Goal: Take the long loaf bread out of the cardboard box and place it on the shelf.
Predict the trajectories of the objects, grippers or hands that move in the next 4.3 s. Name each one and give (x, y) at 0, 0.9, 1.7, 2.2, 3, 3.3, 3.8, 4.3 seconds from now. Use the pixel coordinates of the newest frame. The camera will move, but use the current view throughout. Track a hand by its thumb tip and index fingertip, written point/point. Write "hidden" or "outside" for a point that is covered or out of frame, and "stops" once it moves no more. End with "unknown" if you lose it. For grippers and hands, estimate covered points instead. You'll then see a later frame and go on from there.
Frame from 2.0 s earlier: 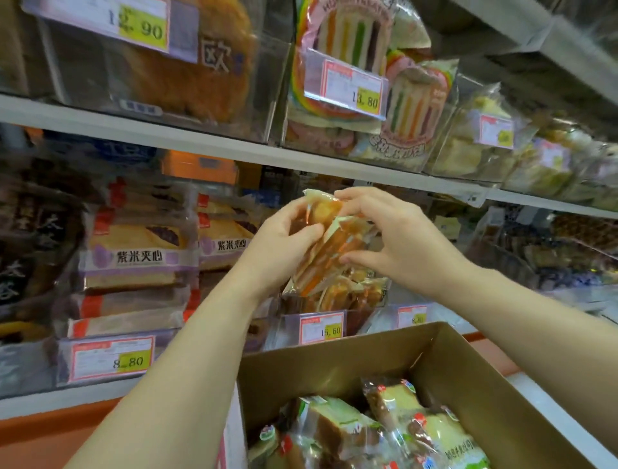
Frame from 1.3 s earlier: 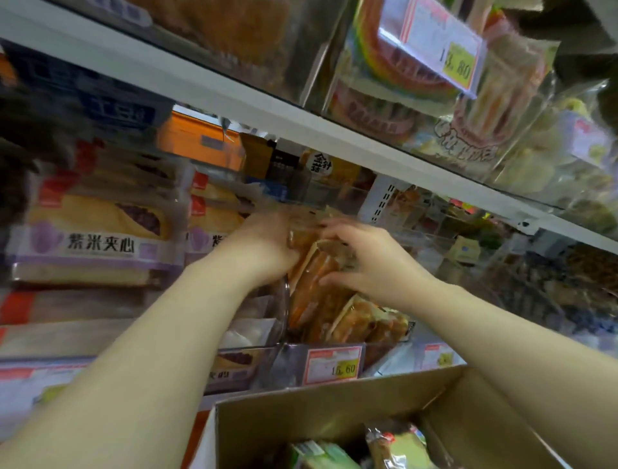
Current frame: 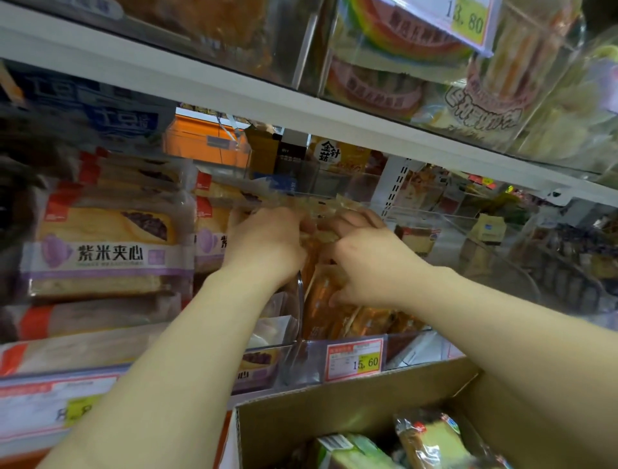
long loaf bread in clear orange wrapper: (323, 295) (336, 310) hidden hidden hidden hidden hidden hidden
long loaf bread in clear orange wrapper: hidden hidden outside outside (346, 301) (342, 305) (365, 308) (365, 308)
left hand: (307, 237)/(313, 220) (315, 241)/(326, 221) (400, 386)/(396, 357) (357, 335)/(356, 311) (303, 291)/(324, 231) (331, 322)/(343, 266) (349, 315)/(358, 261) (331, 332)/(369, 290)
right hand: (326, 297)/(320, 257) (353, 298)/(350, 250) outside outside (351, 298)/(355, 260) (345, 319)/(335, 277) (387, 326)/(386, 273) (428, 326)/(425, 300)

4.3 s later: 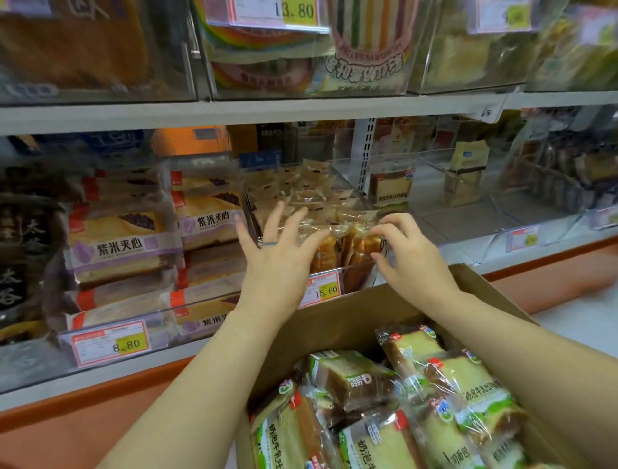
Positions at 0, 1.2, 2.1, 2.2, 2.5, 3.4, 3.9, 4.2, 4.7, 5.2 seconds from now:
long loaf bread in clear orange wrapper: outside outside outside outside outside (342, 243) (326, 230) (325, 231) (327, 248) (322, 254)
milk toast pack with green label: (381, 447) (381, 447) (372, 398) (371, 400) (371, 399) (363, 405) stops
left hand: (295, 272)/(319, 235) (341, 399)/(344, 366) (373, 386)/(369, 338) (372, 379)/(365, 329) (379, 372)/(373, 325) (331, 228)/(336, 192) (284, 260)/(295, 229) (286, 259)/(298, 228) (282, 263)/(298, 232) (274, 264)/(291, 233)
right hand: (373, 254)/(370, 234) (397, 463)/(382, 403) outside outside outside (347, 221)/(344, 194) (338, 208)/(333, 187) (332, 203)/(325, 183) (344, 225)/(335, 215) (328, 252)/(318, 230)

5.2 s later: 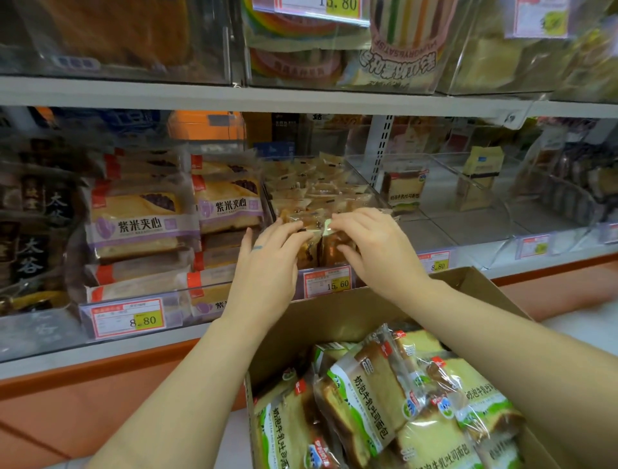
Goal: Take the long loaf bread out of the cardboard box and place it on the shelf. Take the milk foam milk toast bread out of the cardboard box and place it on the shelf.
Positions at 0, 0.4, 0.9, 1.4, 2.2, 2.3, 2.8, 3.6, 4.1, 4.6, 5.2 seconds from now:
milk toast pack with green label: (369, 396) (369, 396) (369, 396) (369, 396) (369, 396) (369, 396) (372, 401) (384, 363) (396, 307) (476, 232) (448, 175)
milk toast pack with green label: (473, 395) (473, 395) (473, 395) (473, 395) (473, 395) (473, 395) (465, 391) (496, 359) (463, 331) (510, 247) (459, 186)
left hand: (289, 254)/(308, 225) (298, 256)/(315, 225) (321, 260)/(335, 230) (324, 276)/(332, 250) (334, 277)/(347, 254) (355, 298)/(366, 284) (374, 369)/(372, 319) (378, 344)/(382, 289) (396, 297)/(393, 245) (478, 241)/(474, 176) (439, 193)/(431, 166)
right hand: (343, 246)/(334, 223) (348, 254)/(342, 234) (350, 206)/(336, 195) (344, 202)/(338, 205) (369, 274)/(357, 239) (389, 302)/(375, 289) (465, 386)/(423, 339) (480, 354)/(499, 325) (453, 326)/(449, 287) (491, 249)/(492, 215) (456, 200)/(460, 181)

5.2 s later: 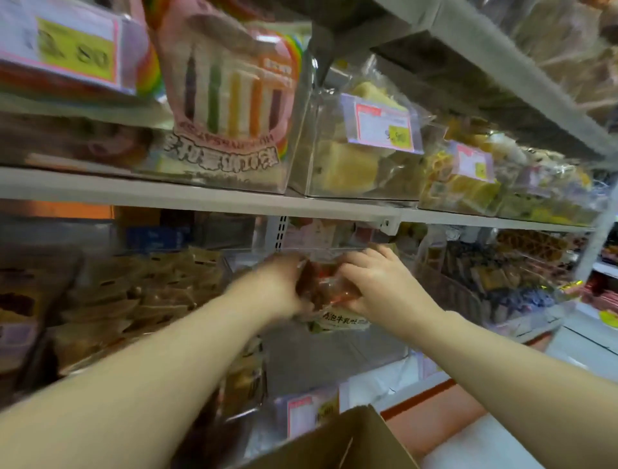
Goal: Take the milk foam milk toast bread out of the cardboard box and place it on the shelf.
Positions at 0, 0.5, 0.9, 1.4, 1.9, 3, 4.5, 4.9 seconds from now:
milk toast pack with green label: (323, 287) (297, 296) (300, 300) (305, 297) (310, 295) (312, 296) (316, 303) (316, 303)
milk toast pack with green label: (340, 298) (313, 301) (309, 305) (312, 305) (315, 304) (316, 305) (326, 315) (326, 315)
left hand: (318, 307)/(311, 271) (267, 284)/(267, 261) (267, 291)/(263, 264) (270, 292)/(267, 271) (263, 293)/(262, 275) (252, 303)/(253, 286) outside outside
right hand: (342, 313)/(343, 291) (305, 289)/(294, 270) (307, 303)/(303, 269) unknown

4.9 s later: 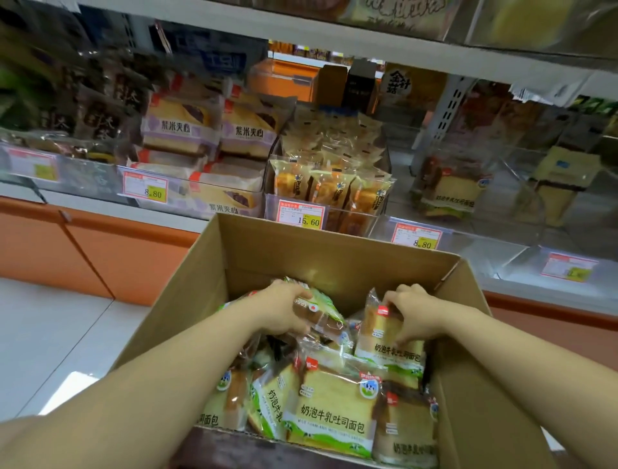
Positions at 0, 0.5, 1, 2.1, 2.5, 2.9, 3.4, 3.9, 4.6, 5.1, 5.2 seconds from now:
milk toast pack with green label: (391, 338) (409, 292) (507, 195) (450, 180) (454, 196) (454, 196) (454, 196) hidden hidden hidden hidden
milk toast pack with green label: (317, 309) (325, 307) (424, 209) (443, 218) (456, 215) (461, 216) (474, 211) (467, 211) stops
milk toast pack with green label: hidden (309, 328) (309, 328) (309, 328) (309, 328) (309, 328) (309, 328) (309, 328) (278, 319) (286, 304) (294, 281)
left hand: (308, 327)/(310, 292) (312, 287)/(323, 282) (426, 145)/(421, 157) (434, 182)/(431, 183) (474, 179)/(459, 179) (458, 209)/(458, 210) (468, 191)/(460, 170) (322, 286)/(321, 262) (257, 248)/(257, 220) (270, 248)/(268, 240) (274, 232)/(260, 260)
right hand: (389, 346)/(383, 310) (417, 293)/(418, 264) (539, 199)/(546, 159) (476, 184)/(465, 165) (505, 201)/(505, 183) (510, 206)/(506, 183) (496, 205)/(494, 184) (370, 303)/(362, 283) (284, 341)/(298, 308) (318, 304)/(317, 303) (327, 285)/(327, 281)

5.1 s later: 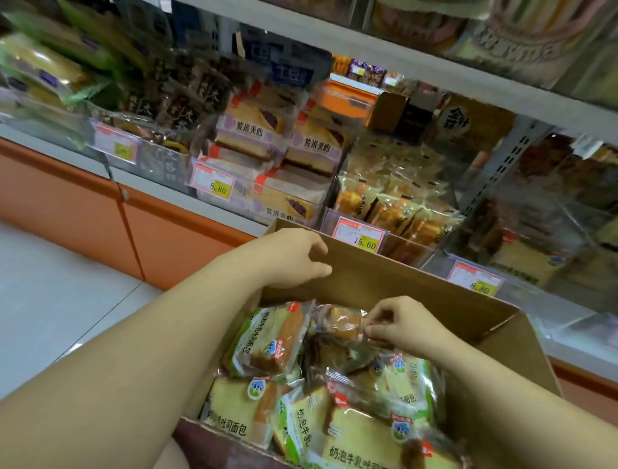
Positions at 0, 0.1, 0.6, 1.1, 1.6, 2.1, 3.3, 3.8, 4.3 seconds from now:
milk toast pack with green label: (340, 324) (358, 303) (353, 264) (363, 275) (500, 270) outside (574, 275) (569, 272) (601, 273)
milk toast pack with green label: (367, 440) (367, 440) (367, 440) (362, 441) (526, 321) outside (563, 287) (558, 286) (601, 291)
left hand: (332, 263)/(326, 255) (339, 249)/(316, 273) (342, 258)/(331, 215) (353, 264)/(343, 217) (461, 264)/(467, 217) (593, 221)/outside (532, 275)/(537, 240) (527, 272)/(528, 241) (453, 273)/(460, 257)
right hand: (363, 329)/(363, 328) (380, 312)/(380, 307) (380, 342)/(388, 314) (376, 438)/(393, 412) (559, 329)/(557, 296) outside (533, 290)/(532, 288) (529, 292)/(524, 284) (492, 297)/(483, 282)

